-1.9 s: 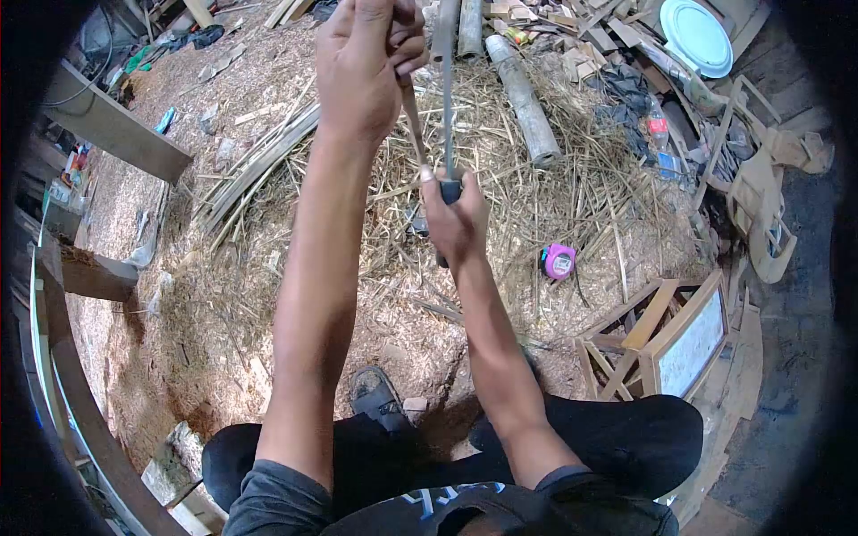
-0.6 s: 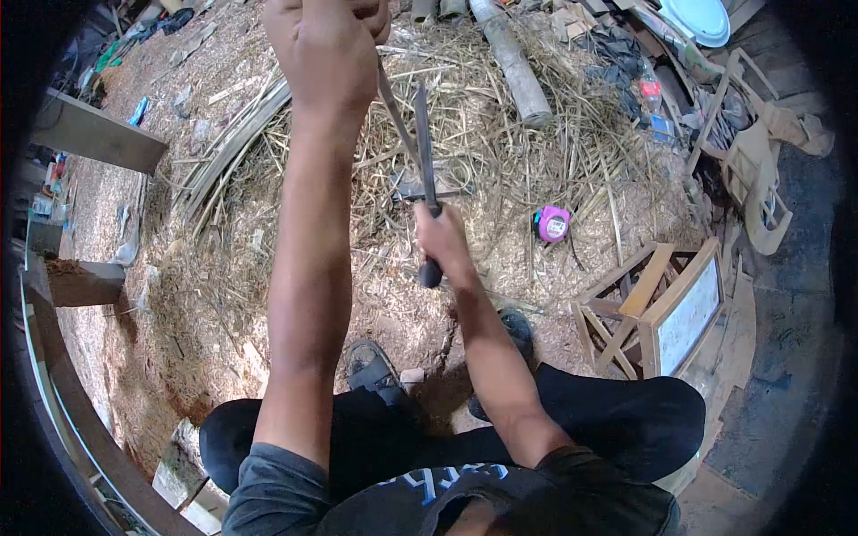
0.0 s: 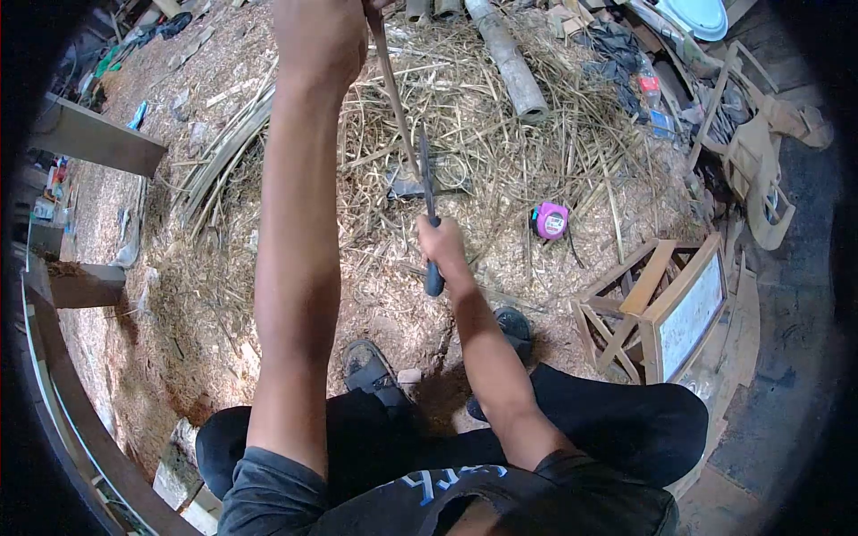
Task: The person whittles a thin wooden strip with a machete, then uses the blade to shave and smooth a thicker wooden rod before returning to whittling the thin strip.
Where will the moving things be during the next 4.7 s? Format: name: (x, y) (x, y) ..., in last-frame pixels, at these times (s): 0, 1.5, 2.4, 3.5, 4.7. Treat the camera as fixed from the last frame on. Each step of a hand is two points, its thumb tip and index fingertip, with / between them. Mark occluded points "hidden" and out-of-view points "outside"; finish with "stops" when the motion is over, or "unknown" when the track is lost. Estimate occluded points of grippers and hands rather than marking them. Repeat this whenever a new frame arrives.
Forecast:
machete with black handle: (429, 198) (416, 178) (405, 142) (421, 185) (410, 170)
thin wooden strip: (391, 87) (376, 98) (372, 88) (379, 86) (360, 88)
right hand: (419, 218)/(421, 242) (406, 214)/(413, 228) (398, 183)/(408, 205) (415, 212)/(422, 233) (399, 200)/(405, 221)

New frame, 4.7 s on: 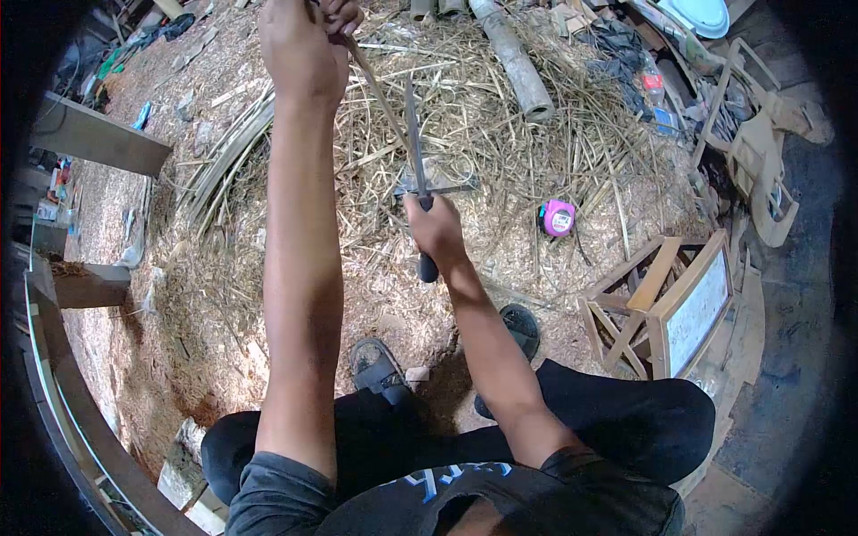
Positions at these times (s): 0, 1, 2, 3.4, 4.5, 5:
machete with black handle: (418, 167) outside (336, 104) (355, 51) (382, 4) (339, 97)
thin wooden strip: (373, 83) outside (380, 91) (347, 152) (368, 157) (370, 161)
left hand: outside outside (379, 56)/(397, 27) (355, 63)/(353, 56) (378, 74)/(402, 45) (382, 99)/(397, 83)
right hand: (408, 197)/(414, 218) outside (459, 60)/(461, 58) (454, 51)/(467, 48) (474, 31)/(483, 41) (437, 81)/(451, 78)

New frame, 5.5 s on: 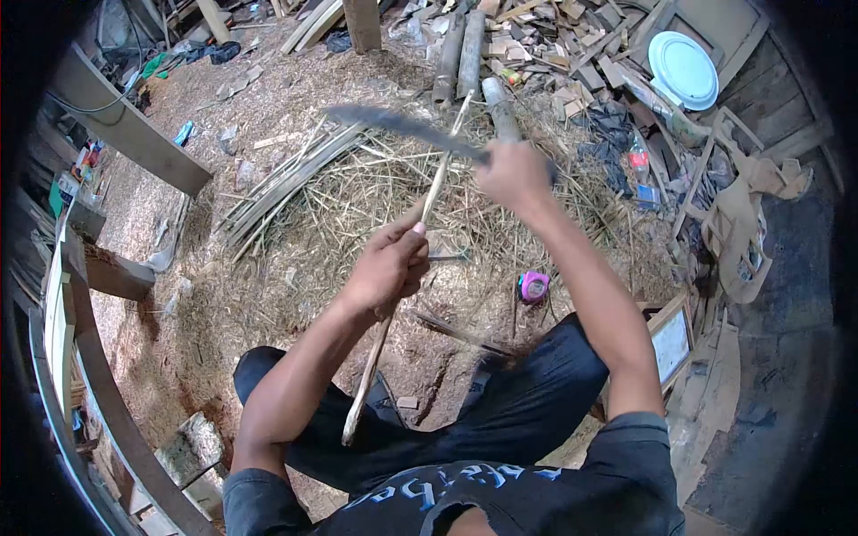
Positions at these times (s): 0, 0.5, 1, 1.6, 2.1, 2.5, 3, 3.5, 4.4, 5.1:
machete with black handle: (436, 138) (382, 204) (439, 125) (369, 194) (382, 183) (376, 199) (459, 104) (381, 193) (449, 108) (457, 118)
thin wooden strip: (409, 255) (395, 248) (392, 258) (381, 250) (378, 252) (381, 250) (387, 253) (379, 251) (391, 256) (398, 261)
left hand: (425, 228)/(433, 202) (403, 210)/(414, 214) (406, 215)/(409, 216) (387, 200)/(396, 192) (387, 203)/(385, 207) (387, 207)/(405, 187) (398, 218)/(416, 188) (390, 207)/(398, 189) (403, 218)/(413, 186) (415, 229)/(423, 200)
right hand: (486, 169)/(488, 169) (438, 207)/(443, 202) (471, 167)/(477, 171) (436, 203)/(440, 201) (442, 195)/(447, 196) (443, 186)/(446, 193) (496, 147)/(500, 153) (445, 195)/(450, 194) (489, 154)/(496, 161) (497, 156)/(499, 163)

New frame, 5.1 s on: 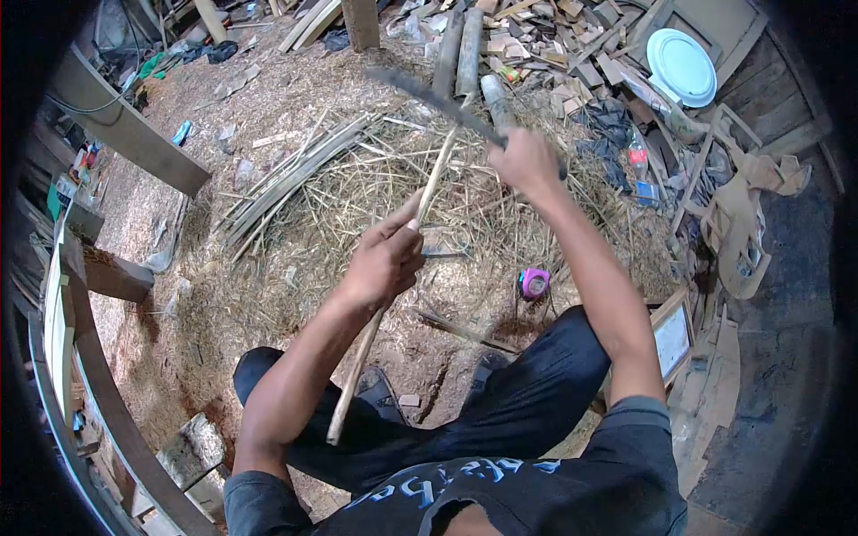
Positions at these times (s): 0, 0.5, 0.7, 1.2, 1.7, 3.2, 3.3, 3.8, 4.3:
machete with black handle: (459, 115) (463, 102) (488, 97) (483, 90) (406, 111) (391, 171) (411, 137) (417, 124) (464, 92)
thin wooden strip: (402, 257) (407, 247) (407, 235) (437, 178) (394, 168) (401, 223) (400, 228) (405, 223) (404, 190)
left hand: (419, 226)/(427, 197) (421, 239)/(426, 205) (418, 227)/(421, 194) (436, 212)/(444, 201) (394, 166)/(412, 166) (404, 180)/(415, 178) (404, 185)/(417, 180) (411, 188)/(408, 162) (401, 165)/(420, 150)
right hand: (498, 152)/(501, 159) (496, 134)/(503, 135) (500, 135)/(509, 143) (444, 137)/(451, 143) (400, 190)/(409, 188) (452, 156)/(457, 153) (461, 143)/(464, 141) (476, 129)/(483, 135) (456, 141)/(466, 153)

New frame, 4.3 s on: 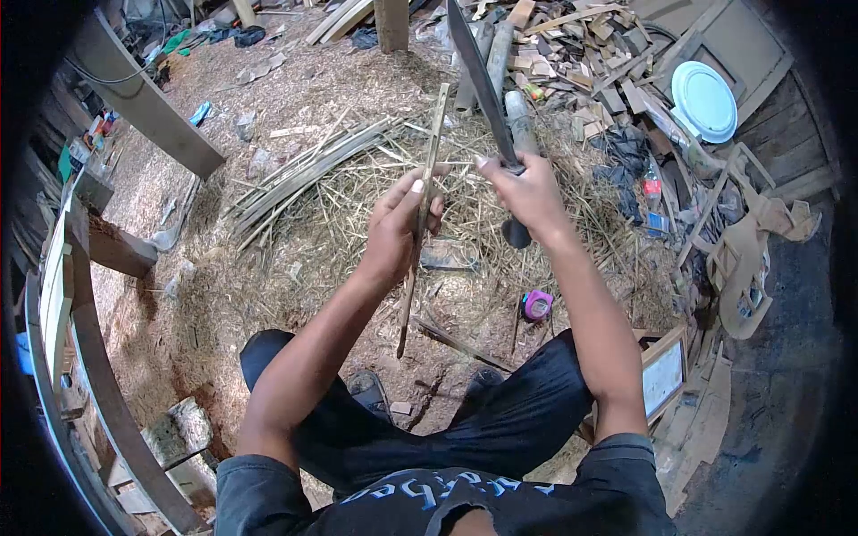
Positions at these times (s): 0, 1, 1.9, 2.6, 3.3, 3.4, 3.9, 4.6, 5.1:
machete with black handle: (493, 114) (477, 112) (479, 120) (473, 142) (465, 154) (454, 164) (446, 172) (442, 189) (430, 220)
thin wooden strip: (424, 208) (441, 186) (440, 199) (453, 196) (448, 201) (444, 196) (440, 201) (428, 204) (417, 190)
left hand: (424, 183)/(443, 169) (443, 184)/(440, 159) (433, 145)/(427, 125) (444, 132)/(445, 114) (438, 137)/(442, 119) (432, 137)/(435, 118) (427, 127)/(427, 109) (428, 116)/(428, 97) (417, 104)/(413, 85)
right hand: (480, 163)/(488, 176) (447, 176)/(451, 169) (469, 179)/(490, 131) (464, 199)/(493, 133) (463, 212)/(486, 143) (456, 221)/(473, 157) (458, 225)/(467, 169) (442, 229)/(459, 167) (427, 254)/(435, 219)

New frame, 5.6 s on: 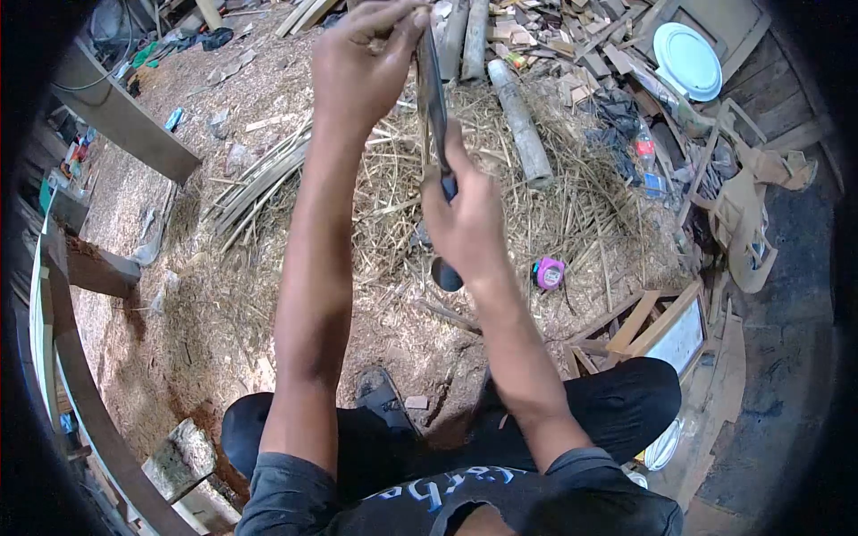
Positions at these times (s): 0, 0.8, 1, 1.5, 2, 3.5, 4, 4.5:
machete with black handle: (437, 121) (437, 149) (436, 163) (438, 162) (443, 188) (441, 162) (435, 175) (435, 186)
thin wooden strip: (424, 121) (427, 150) (427, 150) (428, 155) (436, 152) (429, 154) (423, 149) (424, 149)
left hand: (424, 20)/(426, 7) (425, 37)/(423, 20) (424, 37)/(424, 21) (420, 25)/(409, 3) (440, 114)/(438, 92) (434, 114)/(425, 94) (419, 112)/(410, 90) (422, 109)/(412, 90)
right hand: (433, 181)/(453, 127) (438, 211)/(460, 157) (437, 213)/(452, 163) (436, 217)/(458, 166) (445, 231)/(457, 186) (439, 214)/(458, 156) (432, 226)/(451, 167) (436, 228)/(448, 177)

